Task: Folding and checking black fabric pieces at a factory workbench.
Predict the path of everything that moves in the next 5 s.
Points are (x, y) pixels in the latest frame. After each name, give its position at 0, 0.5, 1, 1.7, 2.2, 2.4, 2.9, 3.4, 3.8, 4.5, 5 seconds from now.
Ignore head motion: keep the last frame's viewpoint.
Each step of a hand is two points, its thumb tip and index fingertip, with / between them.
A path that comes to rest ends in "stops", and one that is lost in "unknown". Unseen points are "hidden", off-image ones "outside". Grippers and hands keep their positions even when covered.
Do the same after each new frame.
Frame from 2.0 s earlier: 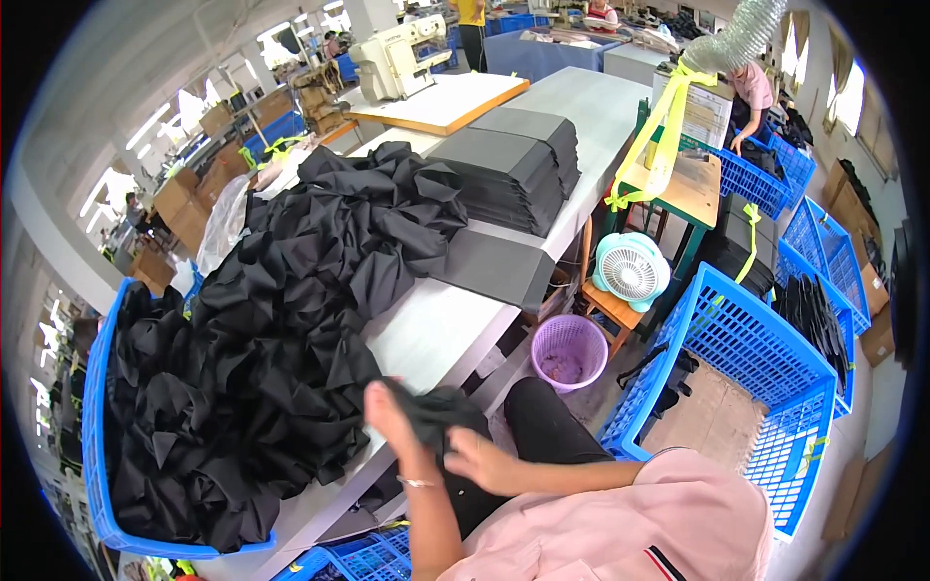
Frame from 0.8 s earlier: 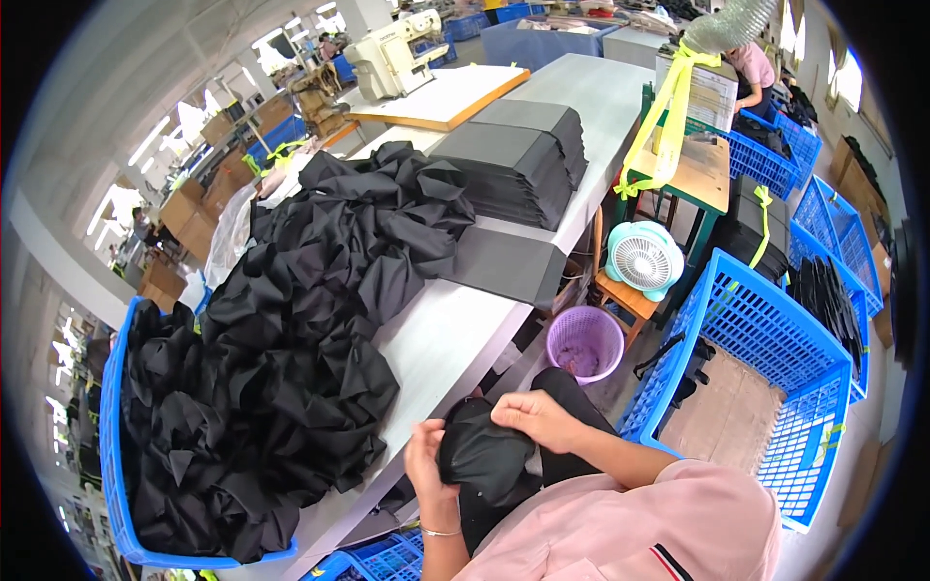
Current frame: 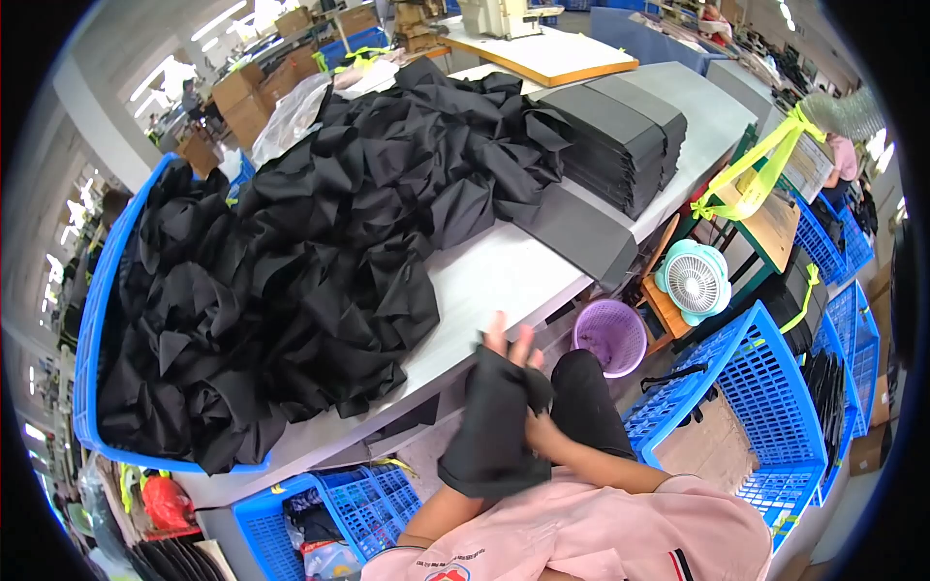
black fabric pouch with strap loop: (494, 421) (465, 415) (465, 418) (482, 397) (477, 395) (486, 405) (502, 403) (486, 391) (486, 289) (492, 289) (486, 295)
left hand: (515, 347)/(498, 323) (498, 386)/(481, 345) (499, 386)/(481, 343) (494, 383)/(476, 336) (507, 392)/(498, 346) (512, 397)/(511, 357) (519, 416)/(517, 383) (475, 393)/(487, 372) (462, 347)/(476, 336) (460, 284)/(474, 282) (463, 310)/(472, 300)
right hand: (501, 417)/(493, 415) (488, 375)/(491, 361) (495, 374)/(491, 367) (537, 326)/(527, 338) (527, 371)/(520, 338) (535, 352)/(531, 338) (541, 364)/(537, 346) (548, 382)/(545, 373) (558, 244)/(564, 220) (499, 302)/(502, 294) (510, 301)/(500, 292)

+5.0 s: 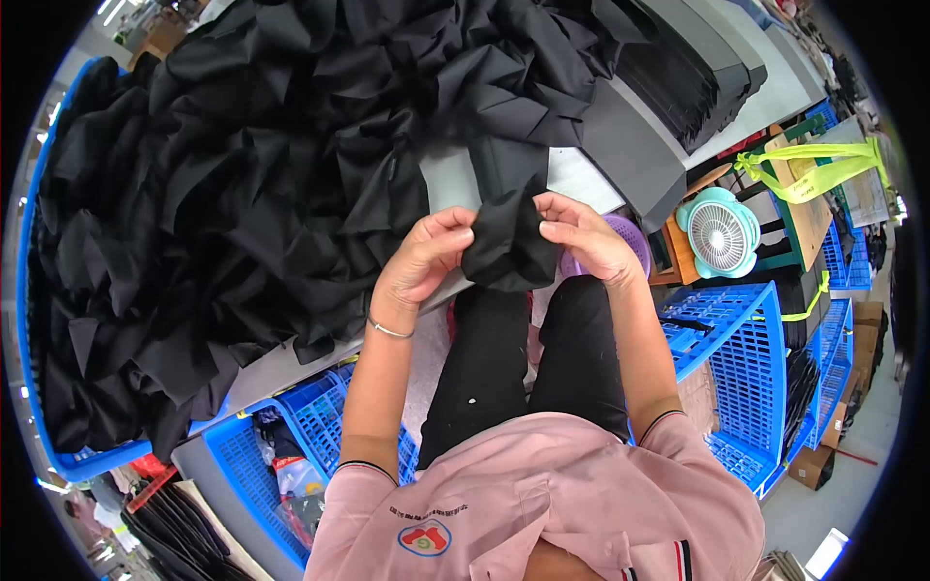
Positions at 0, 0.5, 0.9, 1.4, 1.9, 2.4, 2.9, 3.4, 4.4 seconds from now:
black fabric pouch with strap loop: (509, 218) (504, 206) (499, 213) (496, 203) (496, 203) (496, 203) (496, 203) (496, 203) (490, 189)
flat dark grey stiffener panel: (632, 150) (632, 150) (632, 150) (632, 150) (632, 150) (632, 150) (632, 142) (614, 289) (541, 313)
left hand: (473, 234)/(487, 219) (508, 242)/(504, 235) (455, 228)/(450, 212) (472, 364)/(454, 346) (477, 403)/(469, 395) (386, 369)/(400, 375) (463, 351)/(462, 345) (604, 324)/(626, 308) (460, 266)/(459, 246)
right hand: (539, 231)/(524, 213) (534, 217)/(532, 207) (528, 218)/(538, 194) (565, 246)/(609, 193) (644, 267)/(658, 246) (619, 190)/(630, 170) (635, 169)/(641, 167) (628, 363)/(636, 355) (586, 351)/(580, 327)

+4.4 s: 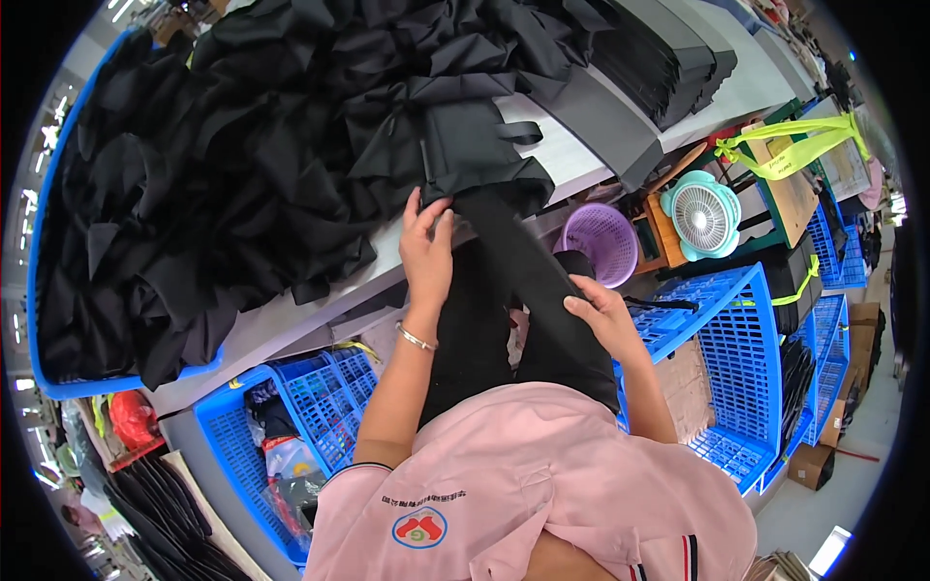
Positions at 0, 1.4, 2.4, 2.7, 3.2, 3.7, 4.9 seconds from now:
black fabric pouch with strap loop: (477, 153) (495, 151) (609, 216) (636, 215) (698, 258) (717, 253) (648, 212)
flat dark grey stiffener panel: (523, 261) (516, 226) hidden hidden hidden hidden hidden
left hand: (449, 221)/(449, 203) (471, 241)/(487, 195) (548, 272)/(548, 274) (576, 298)/(606, 283) (670, 361)/(672, 353) (698, 385)/(714, 344) (608, 329)/(639, 304)
right hand: (569, 302)/(562, 281) (537, 306)/(537, 261) (551, 244)/(554, 226) (581, 252)/(587, 239) (628, 267)/(645, 262) (626, 278)/(636, 273) (650, 250)/(634, 223)

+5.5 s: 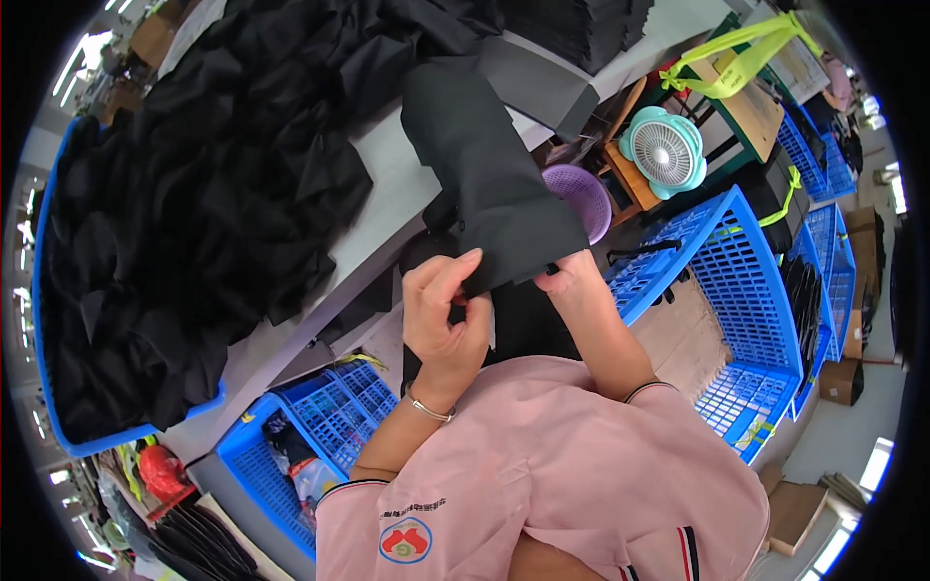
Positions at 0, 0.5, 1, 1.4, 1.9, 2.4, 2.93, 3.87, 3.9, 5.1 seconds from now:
black fabric pouch with strap loop: (487, 174) (436, 199) (440, 201) (479, 163) (440, 168) (441, 155) (426, 155) (474, 265) (469, 277) hidden
left hand: (466, 287)/(471, 259) (475, 289)/(470, 243) (476, 289)/(472, 240) (466, 287)/(443, 246) (424, 263)/(431, 256) (463, 245)/(471, 243) (416, 230)/(405, 206) (435, 280)/(445, 261) (422, 285)/(438, 267) (456, 284)/(464, 278)
right hand: (523, 205)/(508, 200) (486, 238)/(470, 238) (494, 217)/(477, 224) (488, 227)/(476, 213) (452, 242)/(443, 219) (434, 215)/(433, 204) (423, 238)/(427, 231) (530, 266)/(524, 248) (524, 275)/(514, 265) (578, 186)/(576, 178)

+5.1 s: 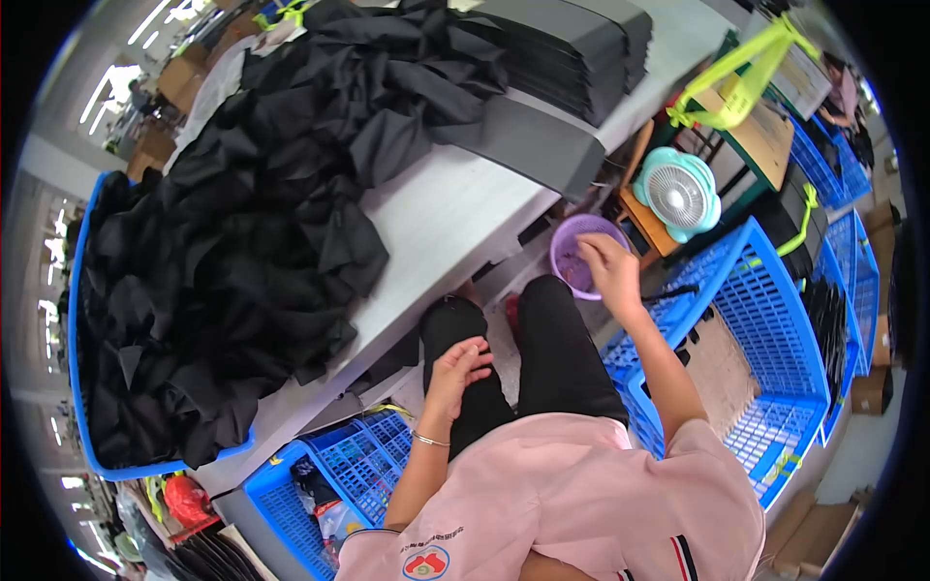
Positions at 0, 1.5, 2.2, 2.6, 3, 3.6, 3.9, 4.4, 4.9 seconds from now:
black fabric pouch with strap loop: hidden (478, 253) (533, 256) (526, 267) (536, 300) (416, 340) (426, 339) (464, 382) (483, 424)
left hand: (473, 348)/(481, 341) (492, 331)/(497, 307) (501, 362)/(506, 348) (518, 373)/(522, 362) (515, 371)/(522, 367) (364, 271)/(377, 267) (364, 290)/(373, 289) (412, 327)/(409, 324) (466, 403)/(475, 370)
right hand: (587, 247)/(584, 239) (466, 322)/(460, 308) (500, 275)/(490, 253) (496, 198)/(491, 179) (481, 237)/(470, 237) (454, 403)/(446, 384) (505, 375)/(502, 347) (473, 336)/(458, 331) (435, 360)/(440, 367)

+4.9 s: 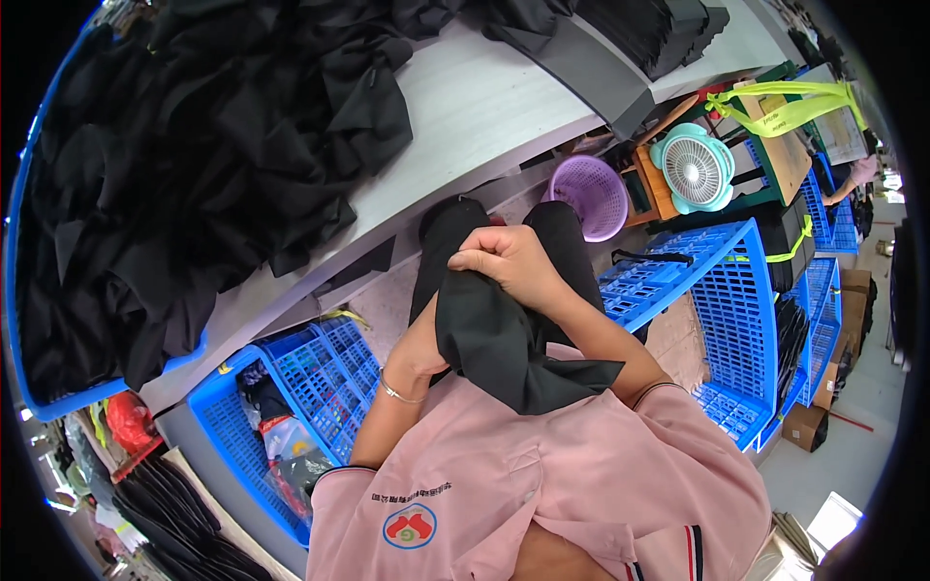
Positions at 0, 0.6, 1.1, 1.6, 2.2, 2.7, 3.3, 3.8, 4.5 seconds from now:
black fabric pouch with strap loop: (501, 346) (496, 293) (425, 313) (476, 277) (442, 278) (461, 93) stops
left hand: (489, 318)/(501, 281) (572, 319)/(597, 233) (392, 184)/(392, 161) (440, 270)/(422, 233) (452, 267)/(440, 228) (439, 189)/(437, 167) (424, 107)/(431, 101) (487, 158)/(483, 147) (441, 145)/(430, 137)
right hand: (453, 263)/(456, 271) (446, 305)/(441, 298) (487, 261)/(485, 246) (541, 163)/(517, 161) (533, 262)/(523, 236) (543, 76)/(542, 67) (479, 138)/(486, 126) (478, 149)/(481, 139) (500, 134)/(508, 118)

